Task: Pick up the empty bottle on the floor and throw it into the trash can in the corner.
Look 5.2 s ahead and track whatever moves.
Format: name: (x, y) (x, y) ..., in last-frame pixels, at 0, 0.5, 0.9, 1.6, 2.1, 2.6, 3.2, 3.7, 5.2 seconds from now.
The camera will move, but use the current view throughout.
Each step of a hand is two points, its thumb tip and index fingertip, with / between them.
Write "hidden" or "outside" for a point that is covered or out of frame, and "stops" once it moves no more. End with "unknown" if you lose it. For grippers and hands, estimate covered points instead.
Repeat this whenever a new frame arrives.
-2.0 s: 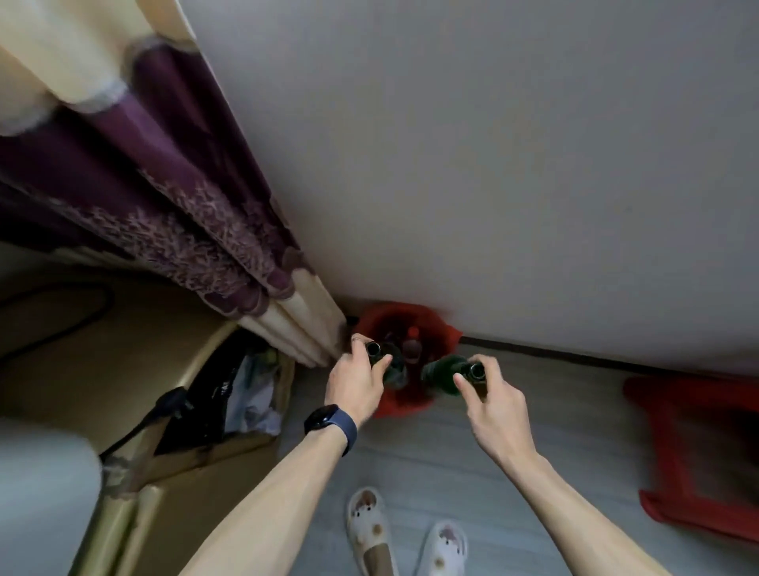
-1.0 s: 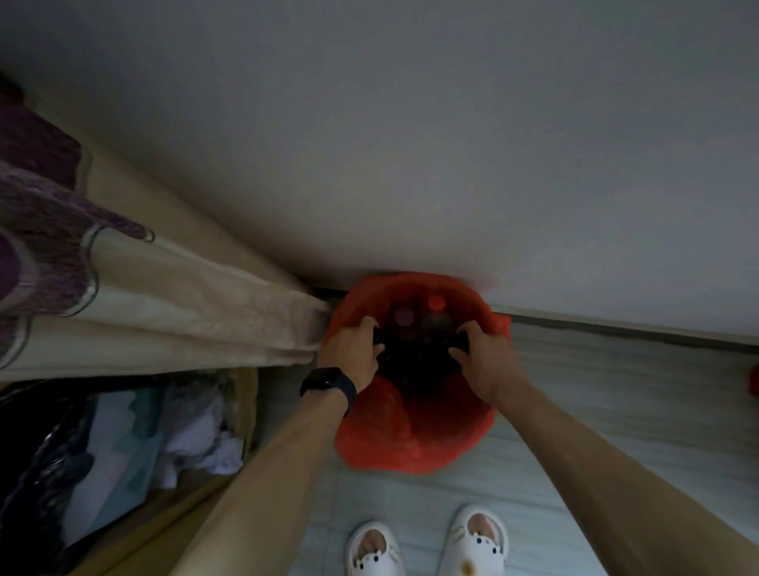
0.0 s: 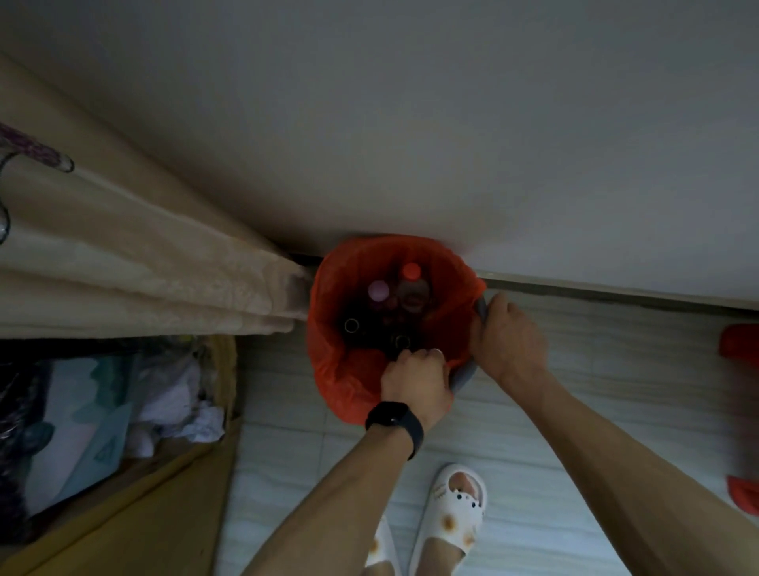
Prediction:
left hand: (444, 371)/(437, 368) (453, 426)/(458, 427) (463, 395)/(449, 362) (454, 404)/(443, 380) (429, 415)/(426, 389) unknown
right hand: (479, 315)/(496, 316) (480, 316)/(491, 325) (496, 328)/(490, 348) (481, 328)/(492, 294) (495, 370)/(490, 328) unknown

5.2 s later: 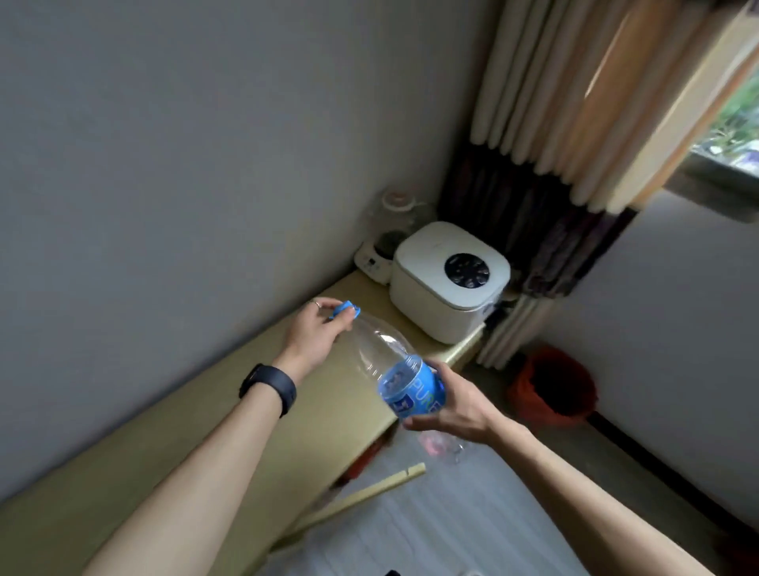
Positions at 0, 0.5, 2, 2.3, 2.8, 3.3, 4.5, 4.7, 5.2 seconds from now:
clear plastic bottle with blue cap and label: (403, 379) (620, 443) (582, 390) (572, 385) (585, 395) (587, 398) (579, 397) stops
left hand: (354, 311)/(345, 311) (633, 371)/(618, 372) (597, 377)/(586, 366) (590, 365)/(580, 356) (608, 386)/(597, 379) (607, 393)/(594, 384) (586, 419)/(570, 415) (562, 425)/(565, 420) (569, 419)/(568, 425)
right hand: (405, 428)/(420, 364) (663, 484)/(663, 446) (590, 411)/(595, 412) (581, 409)/(591, 404) (582, 419)/(591, 405) (583, 422)/(591, 405) (594, 403)/(598, 409) (593, 398)/(600, 408) (600, 403)/(598, 409)

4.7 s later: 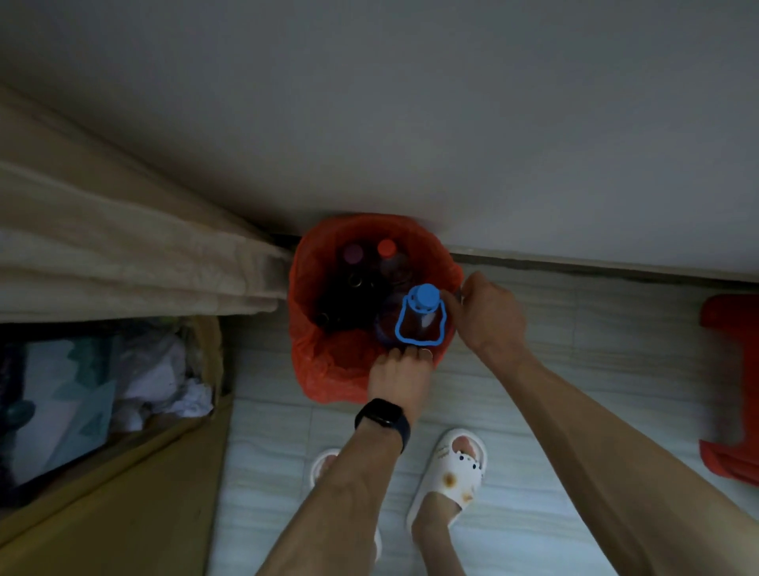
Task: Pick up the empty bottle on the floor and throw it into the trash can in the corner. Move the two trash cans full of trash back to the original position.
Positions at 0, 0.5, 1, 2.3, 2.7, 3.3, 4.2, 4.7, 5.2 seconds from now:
left hand: (413, 397)/(413, 386) (416, 388)/(424, 385) (418, 428)/(424, 404) outside outside outside outside unknown
right hand: (446, 289)/(470, 294) (465, 287)/(469, 297) (463, 345)/(467, 310) unknown

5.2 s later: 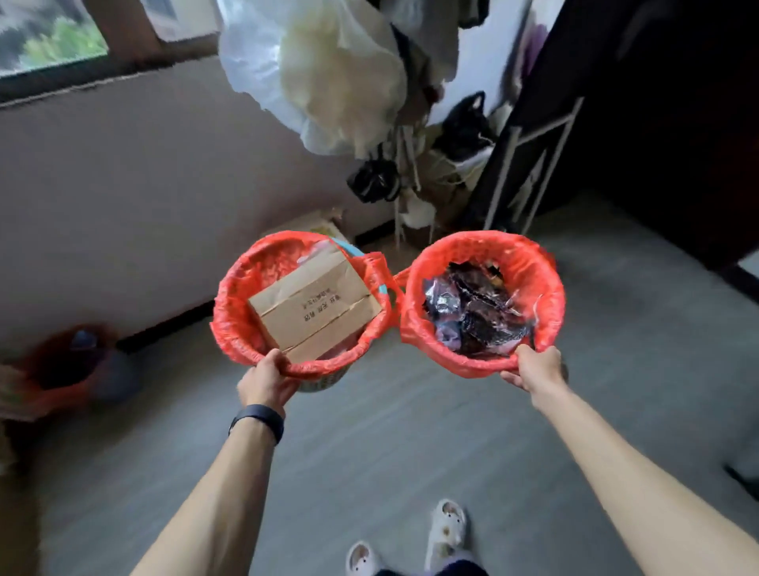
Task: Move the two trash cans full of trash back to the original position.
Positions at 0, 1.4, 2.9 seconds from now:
red-lined trash can with cardboard: (305, 304) outside outside
red-lined trash can with dark wrappers: (482, 303) outside outside
left hand: (288, 361)/(286, 361) outside (737, 271)/(736, 271)
right hand: (513, 353)/(505, 348) outside outside

